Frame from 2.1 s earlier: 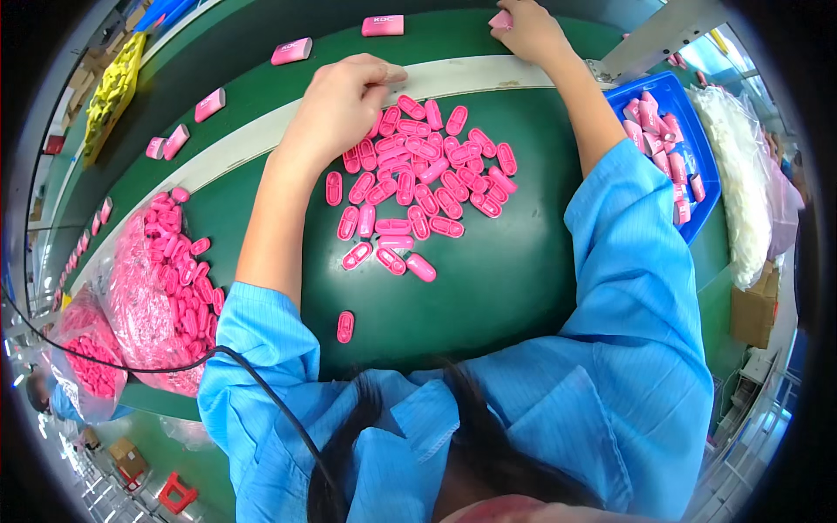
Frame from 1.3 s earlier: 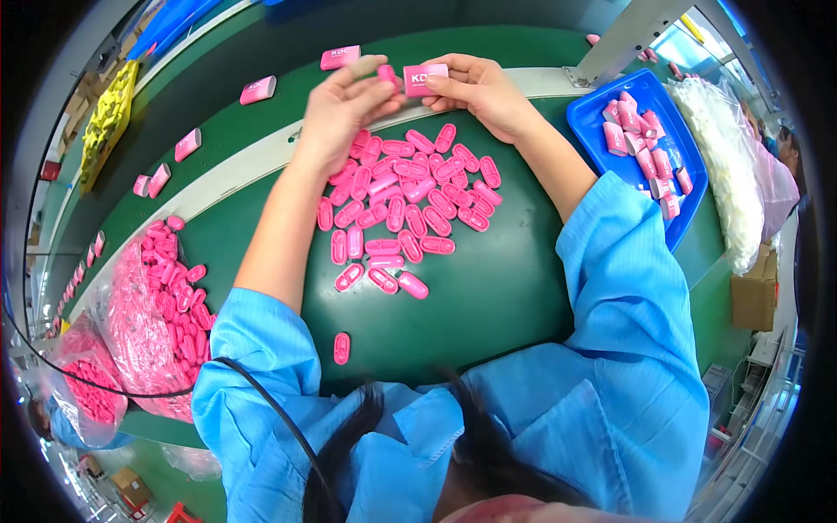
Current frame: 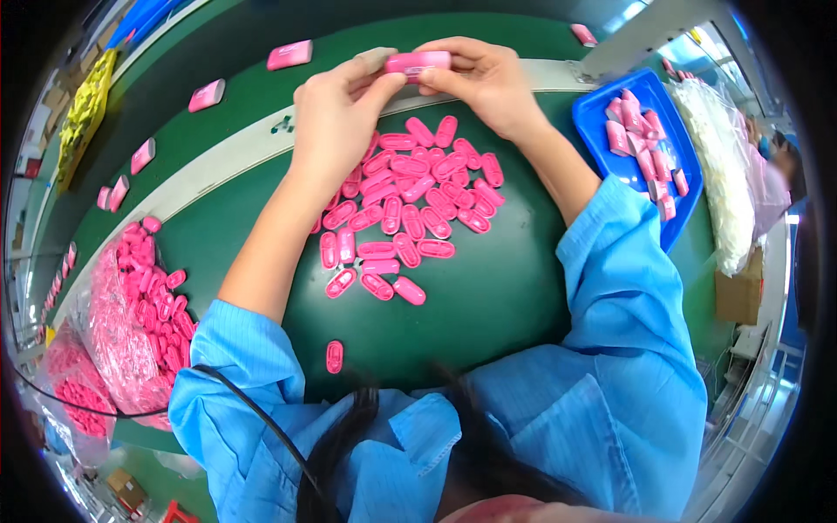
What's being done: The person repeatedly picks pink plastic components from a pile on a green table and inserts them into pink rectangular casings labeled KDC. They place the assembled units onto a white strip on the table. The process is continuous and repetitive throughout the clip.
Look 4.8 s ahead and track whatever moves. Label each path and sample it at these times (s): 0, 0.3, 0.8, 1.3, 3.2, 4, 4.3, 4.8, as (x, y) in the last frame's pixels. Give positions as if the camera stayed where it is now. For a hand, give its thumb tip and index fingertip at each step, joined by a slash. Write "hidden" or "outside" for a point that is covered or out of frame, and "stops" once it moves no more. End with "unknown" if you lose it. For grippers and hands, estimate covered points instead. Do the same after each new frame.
pink KDC casing: (418, 63) (423, 66) (354, 51) (233, 112) stops
pink KDC casing: hidden hidden (621, 137) (618, 143) (398, 44) (363, 55) stops
pink KDC casing: hidden hidden hidden hidden (524, 25) (387, 77) (387, 81) (377, 91)
pink oval plastic insert: hidden hidden hidden hidden (358, 133) (355, 73) (358, 76) (364, 86)
left hand: (400, 75)/(387, 54) (384, 77)/(372, 49) (335, 45)/(329, 25) (434, 127)/(422, 108) (350, 125)/(348, 115) (354, 85)/(357, 78) (361, 84)/(364, 72) (367, 96)/(359, 90)
right hand: (422, 74)/(414, 53) (404, 79)/(402, 54) (628, 128)/(622, 104) (604, 142)/(616, 132) (413, 23)/(418, 15) (392, 76)/(388, 69) (394, 77)/(390, 63) (401, 93)/(397, 66)

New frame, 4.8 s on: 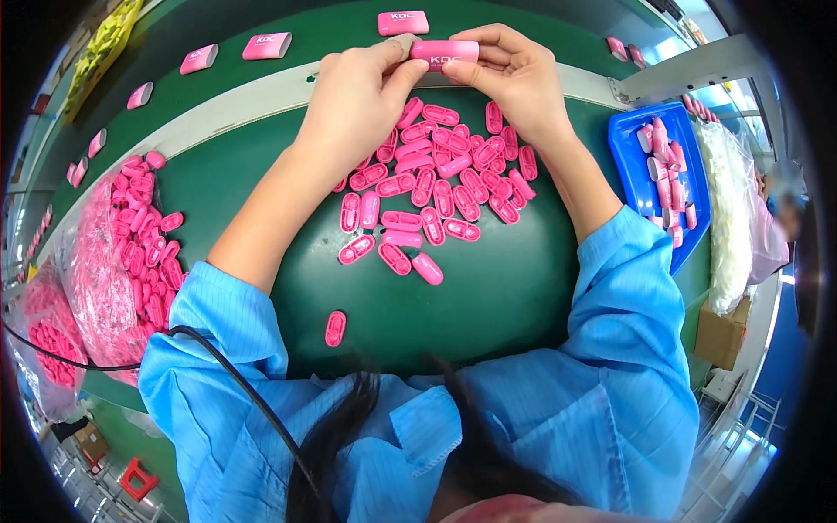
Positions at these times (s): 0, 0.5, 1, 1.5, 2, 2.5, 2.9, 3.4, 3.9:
pink KDC casing: (445, 54) (475, 25) (435, 22) stops
pink KDC casing: (617, 48) (617, 48) (567, 29) (511, 16) (461, 54) (448, 54) (482, 11) (415, 3) (415, 3)
pink KDC casing: hidden hidden hidden hidden hidden hidden hidden (660, 136) (600, 79)
pink oval plastic insert: hidden hidden (455, 106) (421, 67) (414, 48) hidden hidden hidden hidden
left hand: (418, 61)/(409, 54) (437, 105)/(451, 68) (439, 121)/(442, 95) (423, 71)/(421, 57) (421, 57)/(417, 42) (423, 68)/(410, 37) (422, 75)/(435, 32) (440, 97)/(460, 82) (416, 79)/(423, 67)
right hand: (451, 67)/(450, 40) (476, 28)/(477, 16) (590, 27)/(602, 31) (519, 15)/(520, 12) (457, 63)/(448, 42) (457, 59)/(455, 35) (470, 13)/(465, 5) (653, 113)/(664, 110) (599, 76)/(597, 66)

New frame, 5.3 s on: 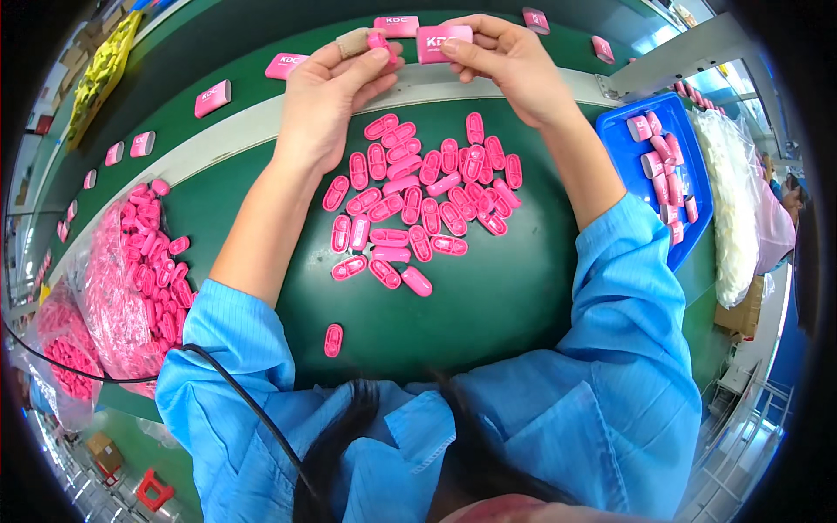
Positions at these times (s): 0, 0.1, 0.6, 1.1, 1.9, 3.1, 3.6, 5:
pink KDC casing: (443, 43) (429, 56) (416, 67) (417, 75) (405, 75) (350, 46) stops
pink KDC casing: (535, 20) (535, 20) (535, 20) (535, 20) (535, 20) (415, 73) (412, 74) (313, 51)
pink KDC casing: (602, 48) (602, 48) (602, 48) (602, 48) (602, 48) (602, 48) (602, 48) (411, 72)
pink oval plastic insert: (381, 47) (383, 55) (388, 58) (398, 65) hidden hidden hidden hidden
pink oval plastic insert: hidden hidden hidden hidden hidden (402, 137) (402, 137) (378, 64)
left hand: (382, 49)/(388, 35) (382, 60)/(385, 44) (391, 65)/(390, 49) (399, 82)/(392, 60) (393, 102)/(387, 65) (388, 79)/(379, 57) (396, 88)/(383, 65) (384, 76)/(383, 62)
right hand: (447, 46)/(439, 35) (432, 59)/(426, 46) (428, 69)/(420, 53) (433, 75)/(425, 53) (416, 83)/(421, 53) (423, 76)/(414, 65) (426, 77)/(421, 54) (424, 70)/(416, 53)

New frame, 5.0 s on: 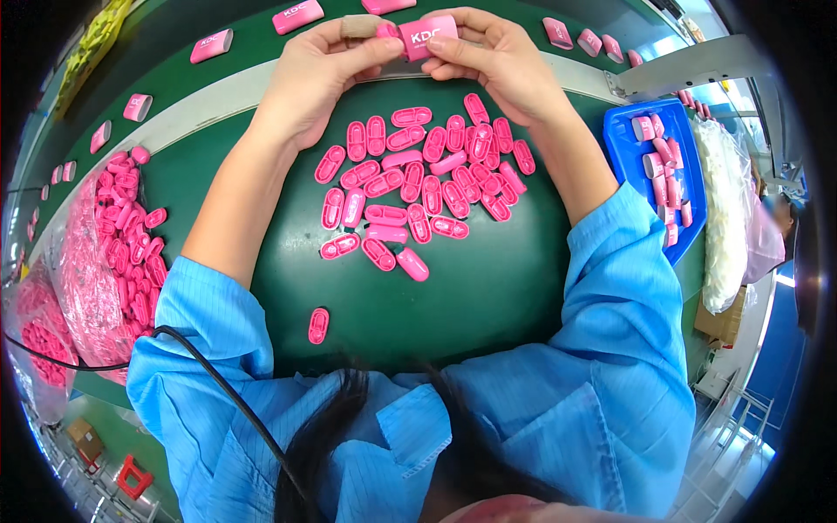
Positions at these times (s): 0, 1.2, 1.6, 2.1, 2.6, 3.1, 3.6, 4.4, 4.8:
pink KDC casing: (429, 37) (415, 4) (356, 8) stops
pink KDC casing: (557, 33) (557, 33) (513, 27) (425, 47) (429, 49) (410, 9) outside outside hidden
pink oval plastic insert: (411, 116) (412, 118) (408, 69) (393, 40) (398, 45) (364, 27) (364, 27) hidden hidden
pink oval plastic insert: hidden hidden hidden hidden hidden hidden hidden (330, 74) (333, 98)
left hand: (392, 44)/(391, 32) (416, 113)/(415, 93) (416, 73)/(422, 51) (399, 51)/(397, 35) (401, 61)/(397, 38) (371, 46)/(352, 8) (386, 112)/(401, 90) (338, 66)/(330, 53) (322, 102)/(335, 72)
right hand: (433, 43)/(426, 27) outside (502, 19)/(514, 18) (431, 52)/(425, 36) (432, 48)/(428, 33) (410, 14)/(415, 0) outside (488, 7)/(510, 2) (649, 128)/(660, 119)

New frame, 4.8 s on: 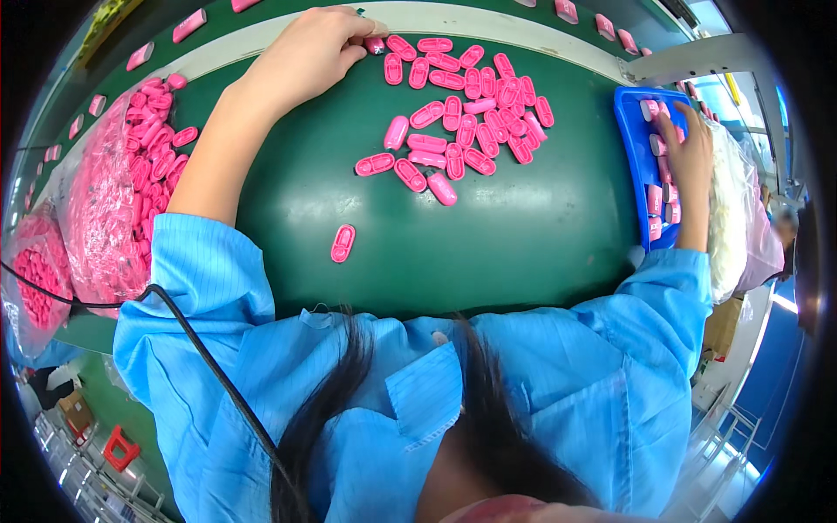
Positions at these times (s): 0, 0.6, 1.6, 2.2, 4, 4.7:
pink oval plastic insert: (374, 44) outside outside hidden hidden hidden
left hand: (364, 46)/(379, 23) (416, 2)/outside outside (415, 8)/outside outside (403, 22)/(408, 6)
right hand: (656, 108)/(666, 103) (403, 69)/(392, 46) outside outside outside outside

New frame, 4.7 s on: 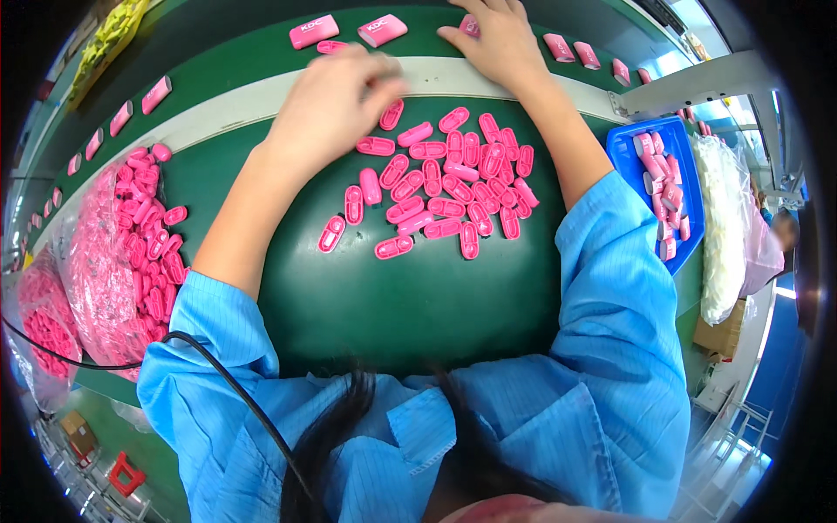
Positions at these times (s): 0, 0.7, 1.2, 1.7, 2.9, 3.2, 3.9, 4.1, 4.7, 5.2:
pink KDC casing: (469, 25) (496, 28) (652, 88) hidden hidden hidden hidden hidden hidden hidden
pink KDC casing: hidden hidden hidden hidden (584, 97) (444, 45) (465, 36) (444, 47) (443, 51) (434, 27)
pink oval plastic insert: hidden hidden hidden hidden (387, 109) (390, 82) (410, 21) (412, 36) hidden hidden
left hand: (384, 82)/(389, 62) (316, 50)/(314, 42) (418, 28)/outside (387, 22)/(392, 2) (385, 98)/(363, 87) (399, 89)/(390, 80) (414, 30)/(415, 21) (419, 46)/(409, 30) (417, 66)/(412, 32) (448, 120)/(445, 102)
right hand: (452, 23)/(465, 2) (445, 33)/(460, 21) (600, 68)/(622, 53) (546, 37)/(573, 18) (575, 98)/(586, 76) (444, 46)/(439, 32) (467, 40)/(461, 26) (443, 53)/(437, 38) (447, 61)/(446, 38) outside

